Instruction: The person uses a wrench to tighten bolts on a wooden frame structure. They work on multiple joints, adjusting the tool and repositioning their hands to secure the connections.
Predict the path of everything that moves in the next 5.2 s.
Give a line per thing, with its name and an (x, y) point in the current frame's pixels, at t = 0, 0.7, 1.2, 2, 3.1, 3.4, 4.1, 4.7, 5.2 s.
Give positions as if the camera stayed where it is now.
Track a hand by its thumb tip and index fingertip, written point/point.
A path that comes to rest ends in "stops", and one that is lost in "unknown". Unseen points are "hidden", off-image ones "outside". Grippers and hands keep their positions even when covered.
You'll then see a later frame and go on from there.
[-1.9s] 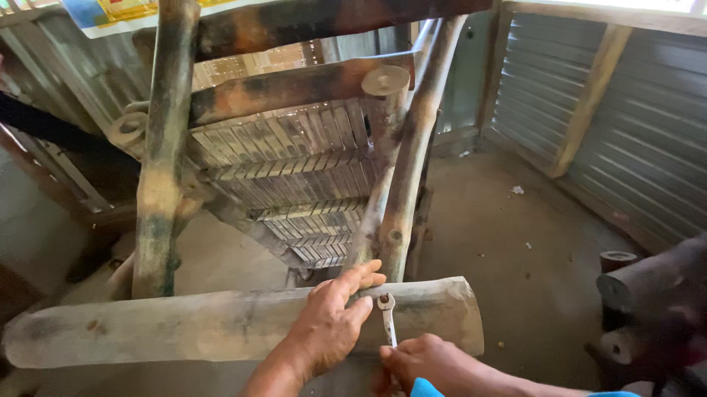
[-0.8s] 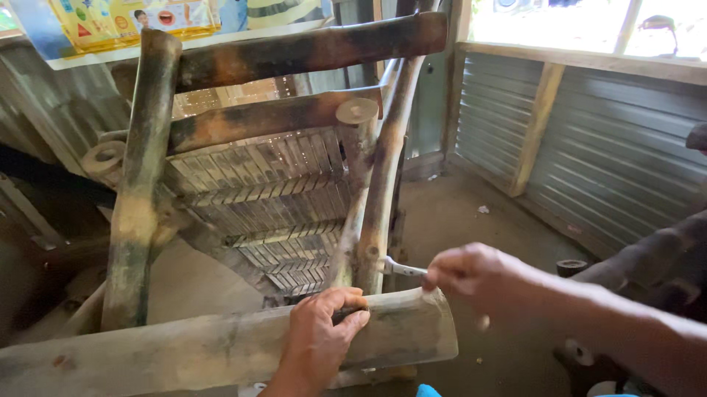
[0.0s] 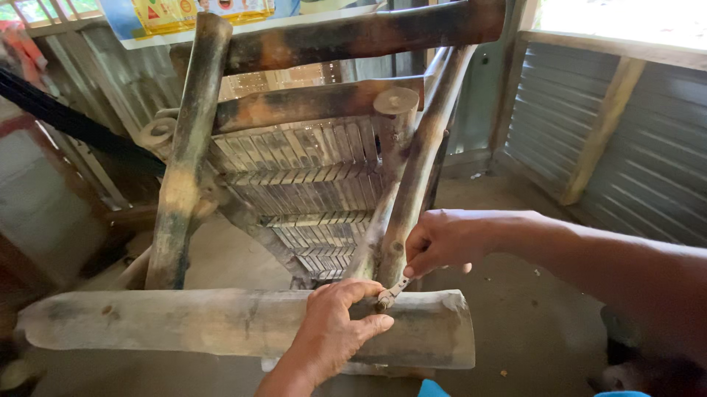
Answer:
silver open-end wrench: (399, 287) (389, 289) (388, 294) (412, 290) (416, 297) (418, 303) (414, 300) (408, 302) (406, 274)
left hand: (389, 323)/(380, 287) (388, 316)/(376, 291) (389, 320)/(379, 299) (391, 337)/(379, 296) (396, 346)/(384, 285) (398, 348)/(385, 284) (396, 323)/(383, 286) (386, 325)/(372, 298) (389, 375)/(346, 329)
right hand: (409, 275)/(423, 277) (391, 278)/(393, 275) (392, 284)/(393, 280) (434, 307)/(437, 280) (449, 360)/(440, 284) (451, 360)/(443, 294) (446, 303)/(451, 297) (437, 299)/(449, 315) (447, 282)/(434, 272)

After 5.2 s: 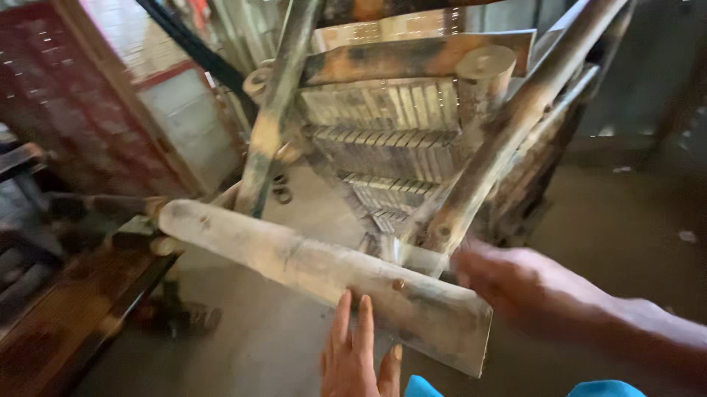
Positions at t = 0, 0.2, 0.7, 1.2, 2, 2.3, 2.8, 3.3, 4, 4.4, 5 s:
silver open-end wrench: (425, 259) (425, 214) (415, 241) (340, 333) outside outside outside outside (147, 358) (202, 256) (195, 217)
left hand: (396, 351)/(364, 296) (397, 356)/(359, 308) (382, 368)/(351, 331) outside/(297, 393) outside outside outside outside (174, 382)/(194, 359) (208, 284)/(225, 273) (190, 230)/(206, 245)
right hand: (466, 279)/(458, 265) (471, 260)/(461, 243) (454, 276)/(449, 259) (367, 352)/(370, 359) outside outside outside outside (149, 394)/(169, 391) (207, 281)/(222, 284) (194, 232)/(208, 235)

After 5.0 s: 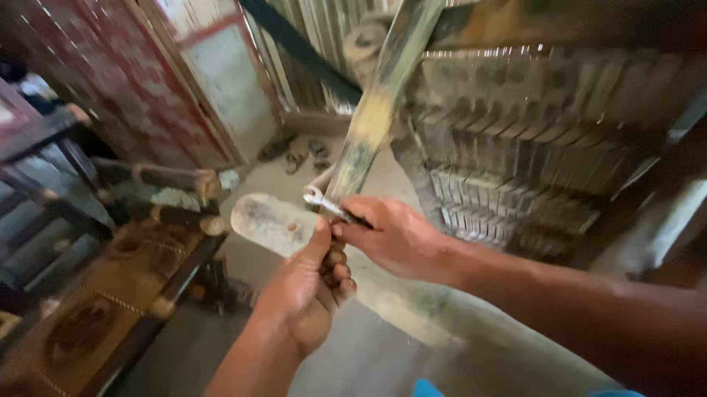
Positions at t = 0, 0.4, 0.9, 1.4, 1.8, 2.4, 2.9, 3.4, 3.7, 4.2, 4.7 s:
silver open-end wrench: (333, 207) (327, 217) (320, 225) (319, 230) (319, 230) (314, 205) (320, 220) (332, 222) (333, 219) stops
left hand: (319, 221)/(336, 241) (307, 233)/(312, 235) (301, 227)/(306, 227) (301, 230)/(307, 230) (302, 229)/(309, 231) (304, 224)/(312, 218) (303, 225)/(310, 219) (321, 237)/(327, 230) (320, 227)/(323, 222) (313, 233)/(316, 227) (317, 236)/(318, 227)
right hand: (336, 228)/(344, 230) (332, 234)/(348, 243) (332, 236)/(340, 238) (333, 239)/(339, 239) (332, 240)/(337, 238) (321, 216)/(326, 211) (320, 232)/(332, 229) (334, 233)/(343, 233) (331, 228)/(343, 232) (323, 222)/(338, 226) (320, 225)/(336, 226)

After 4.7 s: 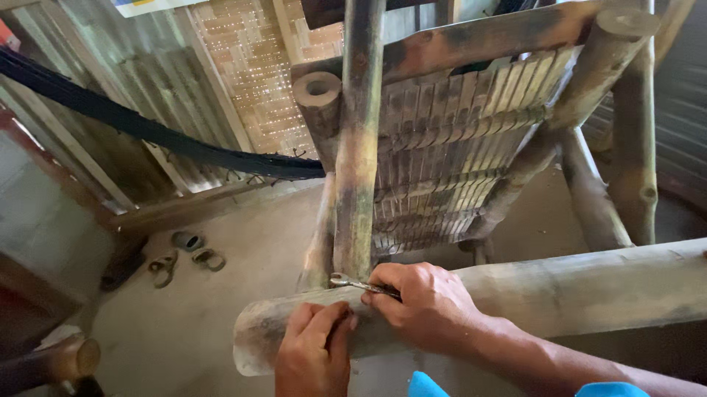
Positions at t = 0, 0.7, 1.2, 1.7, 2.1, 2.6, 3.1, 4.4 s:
silver open-end wrench: (363, 286) (343, 297) (379, 272) (372, 309) (372, 306) (373, 290) (375, 285) (408, 259)
left hand: (350, 317)/(344, 306) (324, 320)/(313, 308) (323, 324)/(317, 308) (334, 322)/(328, 308) (345, 329)/(340, 310) (347, 319)/(346, 302) (349, 308)/(349, 294) (346, 294)/(340, 283)
right hand: (367, 299)/(374, 291) (351, 309)/(353, 293) (402, 308)/(407, 287) (382, 322)/(384, 313) (386, 317)/(377, 298) (387, 305)/(384, 287) (387, 298)/(386, 280) (418, 269)/(417, 257)

